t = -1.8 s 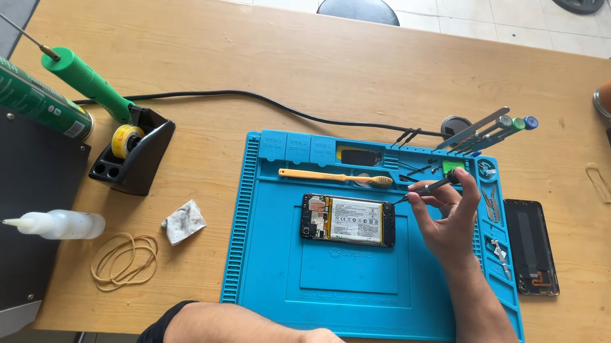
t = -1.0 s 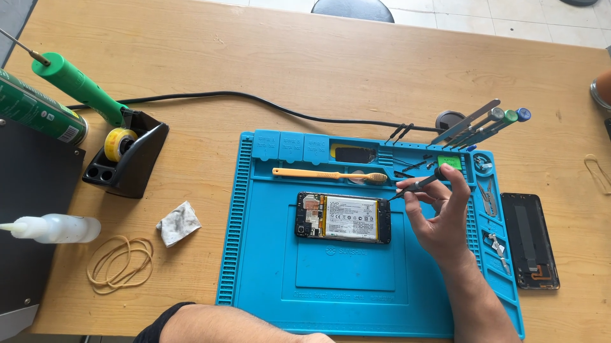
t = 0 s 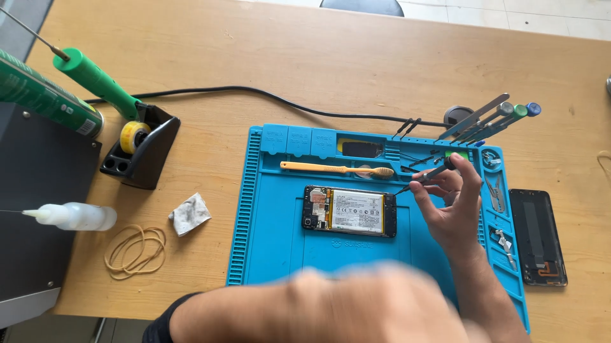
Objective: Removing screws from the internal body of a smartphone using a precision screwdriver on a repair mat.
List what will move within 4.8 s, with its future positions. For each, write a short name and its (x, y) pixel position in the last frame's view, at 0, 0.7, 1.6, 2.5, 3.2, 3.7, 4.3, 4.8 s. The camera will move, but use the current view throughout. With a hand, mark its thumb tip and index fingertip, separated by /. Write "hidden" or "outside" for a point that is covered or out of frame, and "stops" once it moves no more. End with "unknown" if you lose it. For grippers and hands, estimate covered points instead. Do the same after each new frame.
right hand: (412, 185)/(453, 153) (403, 187)/(431, 152) (408, 187)/(441, 151) (408, 188)/(439, 164) (410, 186)/(440, 159) stops

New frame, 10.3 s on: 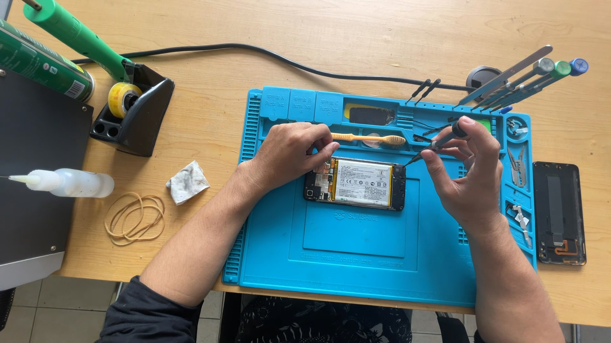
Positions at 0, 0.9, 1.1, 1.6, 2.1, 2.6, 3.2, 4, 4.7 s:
right hand: (425, 156)/(461, 124) (429, 153)/(461, 120) (440, 149)/(460, 121) (433, 154)/(460, 122) (425, 155)/(459, 123) (426, 155)/(460, 123) (428, 154)/(460, 121) (428, 153)/(460, 124) (434, 151)/(461, 119)

